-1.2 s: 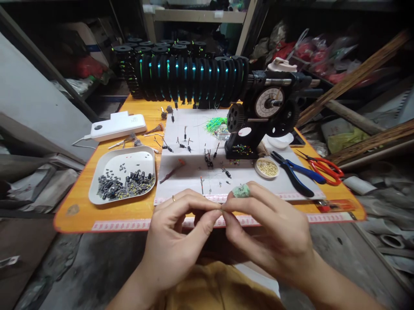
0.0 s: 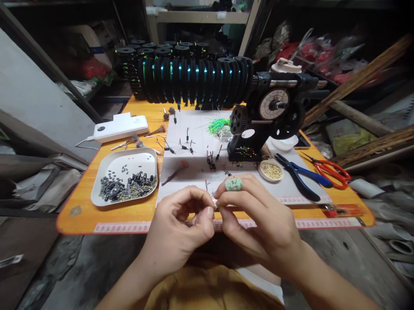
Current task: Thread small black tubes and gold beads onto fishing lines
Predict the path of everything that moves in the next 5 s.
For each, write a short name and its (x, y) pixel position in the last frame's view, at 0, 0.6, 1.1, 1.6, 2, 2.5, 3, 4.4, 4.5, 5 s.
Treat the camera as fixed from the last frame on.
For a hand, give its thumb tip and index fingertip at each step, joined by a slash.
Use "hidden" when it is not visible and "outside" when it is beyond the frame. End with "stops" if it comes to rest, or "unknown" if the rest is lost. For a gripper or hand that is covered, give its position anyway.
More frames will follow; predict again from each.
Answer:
black tube rig on fishing line: (207, 187) (208, 187) (202, 193) (203, 196) (207, 198) (209, 200) (209, 199) (216, 180) (210, 182) (212, 184)
small gold bead: (215, 207) (217, 207) (217, 207) (218, 212) (219, 215) (219, 220) (225, 225) hidden hidden hidden
left hand: (213, 210)/(214, 213) (216, 204)/(212, 210) (209, 211)/(214, 215) (216, 222)/(229, 219) (212, 220)/(220, 222) (211, 221)/(217, 228) (216, 221)/(221, 226) (207, 206)/(217, 201) (209, 202)/(216, 201) (210, 200)/(213, 203)
right hand: (223, 209)/(220, 215) (223, 208)/(215, 208) (228, 210)/(224, 210) (231, 217)/(227, 220) (228, 218)/(226, 225) (226, 224)/(225, 232) (229, 220)/(224, 229) (237, 204)/(235, 208) (237, 202)/(234, 205) (235, 201)/(232, 200)

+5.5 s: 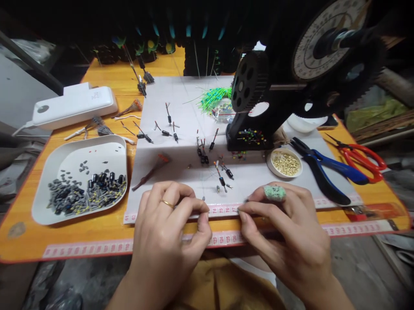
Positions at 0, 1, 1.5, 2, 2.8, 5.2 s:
black tube rig on fishing line: (222, 181) (215, 182) (216, 231) (198, 222) (181, 226) (189, 244)
left hand: (197, 208)/(203, 213) (194, 210)/(201, 214) (219, 264)/(238, 248) (211, 236)/(229, 237) (223, 238)/(230, 251) (215, 257)/(237, 275)
right hand: (248, 208)/(242, 210) (246, 210)/(242, 210) outside outside (225, 298)/(222, 291) unknown

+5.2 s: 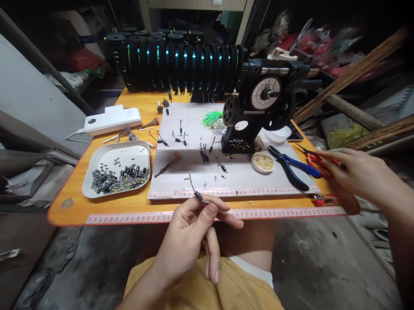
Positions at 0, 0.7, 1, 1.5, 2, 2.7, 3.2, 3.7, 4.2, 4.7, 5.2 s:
black tube rig on fishing line: (198, 195) (218, 178) (216, 165) (215, 169) (219, 165) hidden hidden hidden hidden hidden hidden
black tube rig on fishing line: (181, 130) (181, 130) (181, 130) hidden hidden (178, 203) (193, 196) (196, 188) (199, 179) (189, 194) (195, 193)
small black tube: hidden hidden hidden hidden hidden hidden hidden hidden (162, 212) (174, 234) (176, 238)
left hand: (214, 200)/(226, 211) (213, 218)/(223, 238) (218, 238)/(226, 256) (191, 126)/(190, 115) (182, 110)/(184, 117) (177, 217)/(189, 205) (106, 203)/(121, 205) (110, 161)/(113, 163) (160, 207)/(159, 206) (175, 234)/(175, 236) (178, 238)/(177, 240)

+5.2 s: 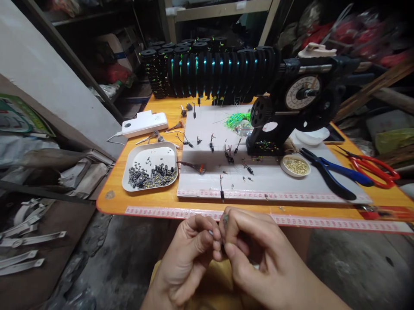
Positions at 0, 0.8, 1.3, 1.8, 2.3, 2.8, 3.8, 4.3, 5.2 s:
black tube rig on fishing line: (222, 194) (235, 185) (228, 181) (221, 178) (220, 185) (223, 184) (233, 189) (227, 202) (234, 205)
small gold bead: hidden hidden hidden hidden (269, 231) (258, 231) hidden hidden hidden
left hand: (215, 233)/(211, 236) (235, 256)/(230, 265) unknown
right hand: (231, 252)/(238, 263) (242, 228)/(237, 228) (299, 161)/(295, 167) (309, 172)/(308, 182) (271, 226)/(267, 232) (261, 224)/(259, 232) (278, 266)/(283, 281) (258, 239)/(264, 231) (248, 239)/(262, 232)

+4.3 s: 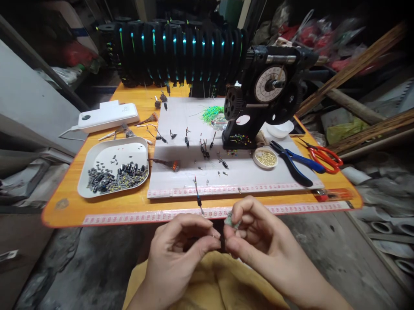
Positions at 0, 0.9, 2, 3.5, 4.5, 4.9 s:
black tube rig on fishing line: (199, 201) (206, 203) (216, 179) (191, 179) (197, 176) (190, 181)
left hand: (216, 237)/(213, 233) (210, 244)/(226, 243) (224, 215)/(237, 185) (210, 199)/(219, 198) (211, 200)/(210, 208) (208, 208)/(219, 206)
right hand: (226, 236)/(234, 226) (217, 238)/(232, 227) (246, 217)/(257, 212) (236, 208)/(228, 212) (220, 210)/(217, 219) (223, 206)/(224, 214)

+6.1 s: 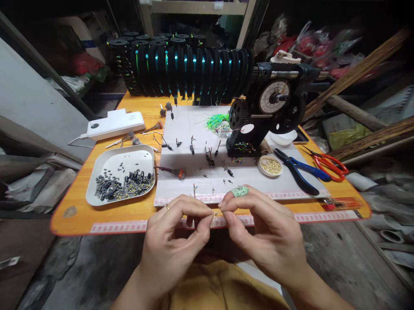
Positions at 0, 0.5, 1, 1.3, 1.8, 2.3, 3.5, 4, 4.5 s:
black tube rig on fishing line: (195, 192) (200, 198) (211, 208) (210, 207) (214, 205) (211, 196) (217, 182) (218, 183) (226, 182)
small gold bead: (218, 213) (220, 219) (222, 225) (223, 230) hidden hidden hidden hidden hidden
left hand: (206, 219)/(211, 224) (212, 220)/(224, 221) (211, 225)/(219, 231) (216, 229)/(220, 234) (220, 229)/(221, 233) (216, 217)/(222, 214) (208, 196)/(213, 200) stops
right hand: (225, 215)/(223, 215) (229, 218)/(226, 223) (224, 222)/(219, 225) (226, 225)/(220, 233) (234, 233)/(226, 228) (235, 214)/(232, 218) (234, 199)/(233, 200) (239, 196)/(238, 198) (245, 197)/(242, 200)

